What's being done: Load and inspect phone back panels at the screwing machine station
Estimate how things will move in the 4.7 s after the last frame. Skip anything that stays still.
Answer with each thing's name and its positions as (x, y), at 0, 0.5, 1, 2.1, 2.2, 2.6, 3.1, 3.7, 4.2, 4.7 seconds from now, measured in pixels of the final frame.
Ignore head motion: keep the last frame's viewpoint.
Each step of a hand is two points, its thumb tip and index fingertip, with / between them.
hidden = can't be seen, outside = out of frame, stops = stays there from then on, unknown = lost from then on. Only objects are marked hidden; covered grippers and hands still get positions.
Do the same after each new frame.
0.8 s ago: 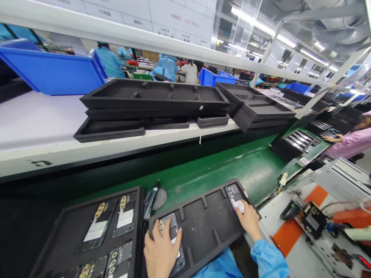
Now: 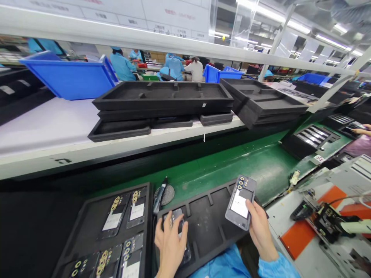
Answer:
black phone with white label and gold camera rings: (241, 202) (225, 214) (221, 218) (220, 221) (219, 222) (219, 225) (218, 226) (212, 235) (209, 235) (203, 240)
left hand: (183, 222)/(183, 217) (213, 239)/(218, 225) (207, 247)/(214, 232) (206, 257)/(210, 243) (206, 255)/(209, 242) (203, 257)/(204, 242) (206, 257)/(207, 241) (214, 262)/(214, 256) (207, 248)/(210, 252) (199, 248)/(198, 247)
right hand: (245, 200)/(241, 198) (231, 211)/(224, 205) (232, 211)/(221, 214) (220, 224)/(216, 214) (220, 224)/(215, 215) (219, 225)/(215, 212) (220, 225)/(216, 216) (213, 235)/(217, 233) (211, 234)/(215, 231) (206, 240)/(205, 228)

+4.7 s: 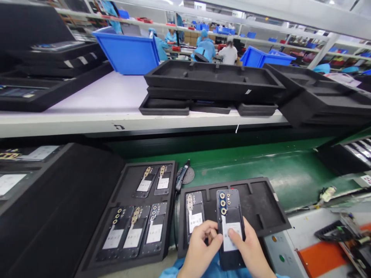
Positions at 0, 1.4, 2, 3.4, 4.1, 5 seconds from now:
black phone with white label and gold camera rings: (230, 229) (227, 232) (231, 230) (227, 231) (235, 224) (361, 269)
black phone with white label and gold camera rings: outside outside outside outside (246, 215) hidden
left hand: (222, 233)/(219, 231) (211, 243)/(215, 239) (223, 231)/(219, 213) (225, 226)/(226, 224) (230, 210)/(237, 207) unknown
right hand: (229, 228)/(227, 217) (228, 240)/(222, 220) (232, 245)/(220, 224) outside (247, 244)/(255, 217) outside/(346, 263)

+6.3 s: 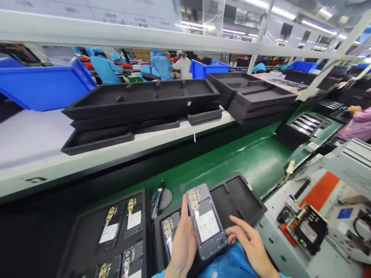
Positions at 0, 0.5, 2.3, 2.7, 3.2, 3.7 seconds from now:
left hand: (185, 208)/(185, 196) (172, 208)/(185, 192) (168, 212)/(187, 191) (174, 209)/(191, 191) (174, 217)/(187, 204) (193, 225)/(194, 218)
right hand: (237, 228)/(230, 218) (228, 238)/(219, 219) unknown

